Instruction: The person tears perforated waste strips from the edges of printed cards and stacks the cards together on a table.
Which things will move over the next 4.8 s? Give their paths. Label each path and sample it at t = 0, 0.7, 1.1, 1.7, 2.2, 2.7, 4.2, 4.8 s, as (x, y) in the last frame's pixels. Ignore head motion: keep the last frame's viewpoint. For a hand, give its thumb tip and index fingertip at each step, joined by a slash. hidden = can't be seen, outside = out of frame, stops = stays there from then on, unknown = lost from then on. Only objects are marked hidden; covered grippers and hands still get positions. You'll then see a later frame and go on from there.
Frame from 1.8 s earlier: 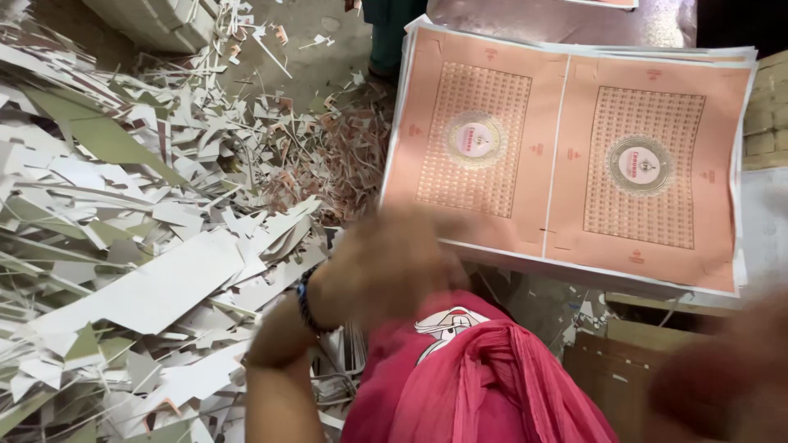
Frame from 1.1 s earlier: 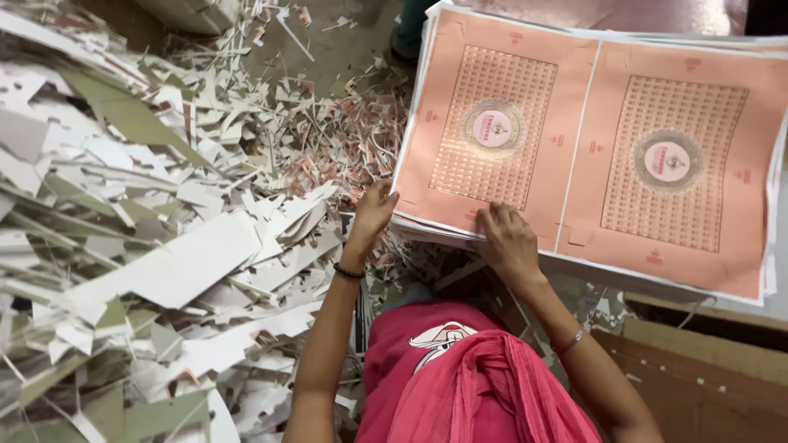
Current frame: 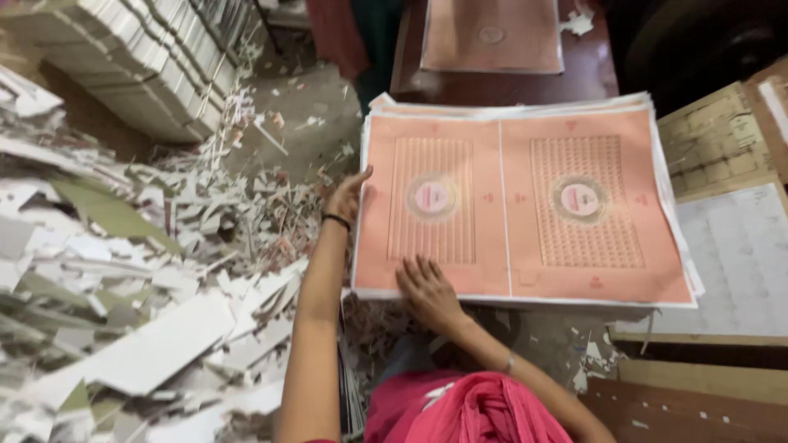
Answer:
batch of peach printed card sheets: (507, 203) (520, 198) stops
left hand: (369, 163)/(379, 165) (399, 121)/(393, 122) (406, 128)/(395, 119) (396, 115)/(401, 127) (384, 106)/(388, 99) (415, 131)/(405, 126) (417, 165)/(416, 153) (406, 124)/(410, 130)
right hand: (409, 292)/(401, 261) (406, 96)/(404, 81) (392, 109)/(395, 106) (407, 115)/(406, 87) (415, 124)/(423, 113) (412, 123)/(411, 117) (407, 140)/(411, 148) (416, 119)/(414, 103)

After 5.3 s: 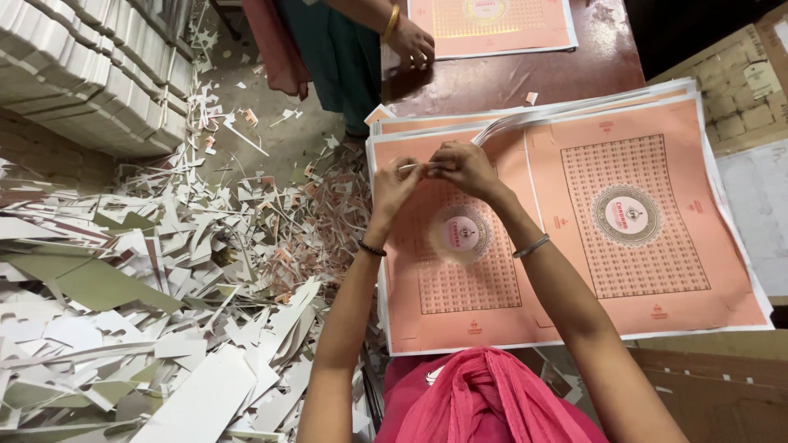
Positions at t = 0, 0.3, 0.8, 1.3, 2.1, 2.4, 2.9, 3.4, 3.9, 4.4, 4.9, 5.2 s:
batch of peach printed card sheets: (544, 224) (538, 220) (536, 225) (540, 219) (538, 217) (530, 218) (531, 221) (527, 219) (521, 220) (517, 218) (511, 212) (518, 215)
bunch of white waste strips: hidden hidden hidden hidden hidden hidden hidden (406, 196) (386, 201) (387, 215) (401, 235) (416, 238)
left hand: (420, 161)/(419, 164) (414, 158)/(415, 169) (410, 168)/(411, 172) (408, 171)/(408, 177) (413, 211)/(413, 203) (399, 241)/(393, 203) (390, 199)/(396, 203) (403, 193)/(408, 198) (379, 180)/(391, 185) (372, 187)/(390, 177) (389, 220)/(382, 195) (425, 200)/(426, 176)
right hand: (430, 173)/(434, 164) (433, 178)/(436, 162) (424, 173)/(424, 168) (434, 172)/(435, 164) (433, 186)/(435, 194) (422, 208)/(416, 193) (422, 169)/(419, 133) (442, 176)/(436, 160) (428, 192)/(426, 177) (426, 194)/(425, 186) (415, 196)/(408, 187) (428, 204)/(429, 195)

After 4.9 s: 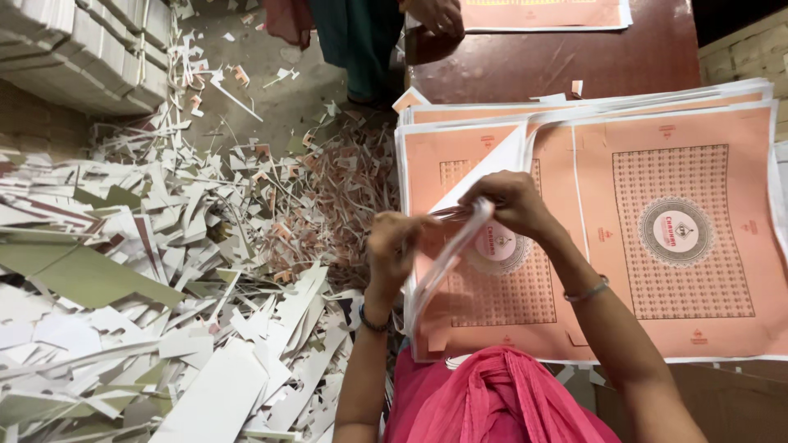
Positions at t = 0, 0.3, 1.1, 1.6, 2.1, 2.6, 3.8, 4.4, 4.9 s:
batch of peach printed card sheets: (582, 236) (584, 236) (591, 236) (594, 232) (597, 231) (604, 237) (609, 235) (610, 237) (601, 238)
bunch of white waste strips: (452, 250) (468, 253) (475, 256) (484, 249) (484, 245) (476, 243) (488, 241) (461, 227) (475, 235)
small peach corner scrap: hidden hidden hidden hidden (486, 183) (461, 142) hidden hidden hidden
left hand: (440, 233)/(435, 207) (474, 208)/(478, 183) (471, 203)/(471, 194) (467, 196)/(470, 182) (481, 193)/(486, 183) (455, 148)/(459, 155) (491, 196)/(483, 189) (462, 177)/(462, 175) (440, 217)/(427, 166)
right hand: (469, 208)/(463, 198) (482, 217)/(485, 207) (505, 200)/(501, 199) (518, 190)/(510, 196) (504, 194)/(502, 177) (495, 191)/(482, 166) (528, 180)/(503, 163) (494, 196)/(493, 166) (506, 195)/(507, 174)

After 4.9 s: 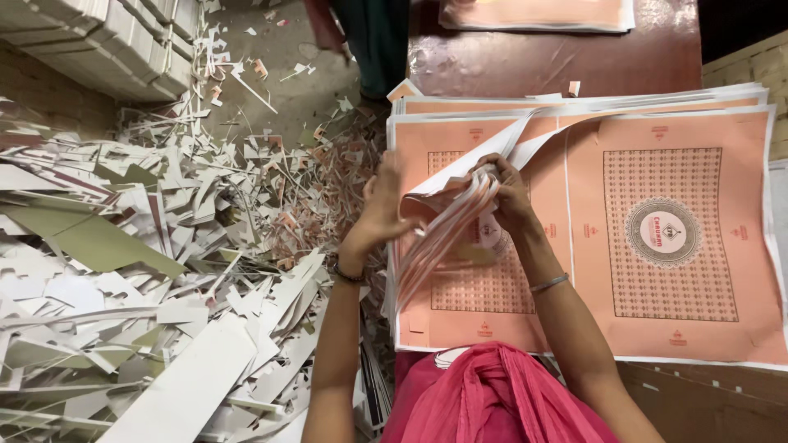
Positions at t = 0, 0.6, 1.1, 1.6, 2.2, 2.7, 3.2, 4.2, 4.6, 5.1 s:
bunch of white waste strips: (451, 223) (443, 224) (462, 235) (471, 234) (491, 234) (502, 254) (479, 228) (501, 209) (500, 188) (504, 204)
left hand: (414, 202)/(402, 150) (440, 184)/(447, 163) (455, 180)/(458, 160) (450, 180)/(459, 163) (435, 175)/(439, 160) (429, 167)/(426, 151) (430, 162)/(422, 167) (454, 161)/(436, 118) (476, 153)/(474, 148) (470, 149)/(468, 153)
right hand: (480, 184)/(482, 163) (478, 219)/(459, 180) (465, 208)/(465, 192) (475, 205)/(477, 196) (537, 172)/(530, 182) (511, 259)/(491, 226) (409, 158)/(408, 154) (526, 127)/(513, 123) (543, 103)/(534, 101) (534, 145)/(529, 123)

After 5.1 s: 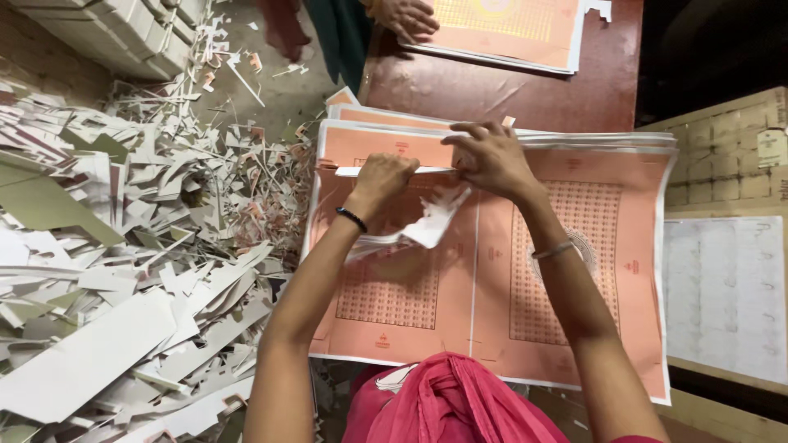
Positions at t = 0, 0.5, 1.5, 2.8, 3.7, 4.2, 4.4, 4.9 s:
bunch of white waste strips: (431, 224) (426, 221) (430, 216) (439, 228) (437, 252) (446, 245) (444, 242) (438, 237)
left hand: (406, 168)/(404, 172) (414, 189)/(405, 179) (411, 193)/(413, 190) (462, 193)/(465, 188) (463, 191)/(464, 182) (463, 194)/(473, 180) (458, 194)/(468, 186) (469, 184)/(469, 186)
right hand: (460, 171)/(455, 149) (473, 163)/(467, 151) (457, 172)/(460, 174) (480, 177)/(476, 179) (439, 217)/(442, 194) (487, 188)/(493, 175) (488, 186)/(490, 181) (480, 199)/(492, 191)

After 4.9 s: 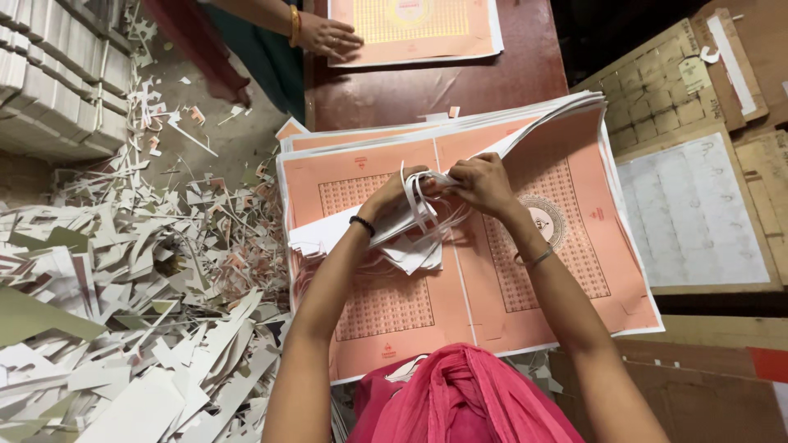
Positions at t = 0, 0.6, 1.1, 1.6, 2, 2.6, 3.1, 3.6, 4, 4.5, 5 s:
bunch of white waste strips: (419, 240) (418, 242) (425, 244) (425, 238) (427, 235) (454, 317) (436, 298) stops
left hand: (434, 182)/(434, 184) (420, 204)/(407, 159) (419, 212)/(420, 179) (430, 209)/(423, 180) (431, 192)/(431, 166) (428, 194)/(425, 159) (431, 188)/(416, 159) (425, 191)/(426, 168) (439, 191)/(425, 169) (429, 188)/(436, 171) (424, 189)/(438, 170)
right hand: (447, 194)/(456, 184) (428, 195)/(428, 192) (447, 180)/(441, 179) (434, 193)/(428, 178) (436, 178)/(432, 177) (483, 259)/(468, 238) (426, 178)/(427, 177) (440, 160)/(434, 167) (443, 176)/(438, 162) (434, 151)/(434, 159) (447, 143)/(441, 153)

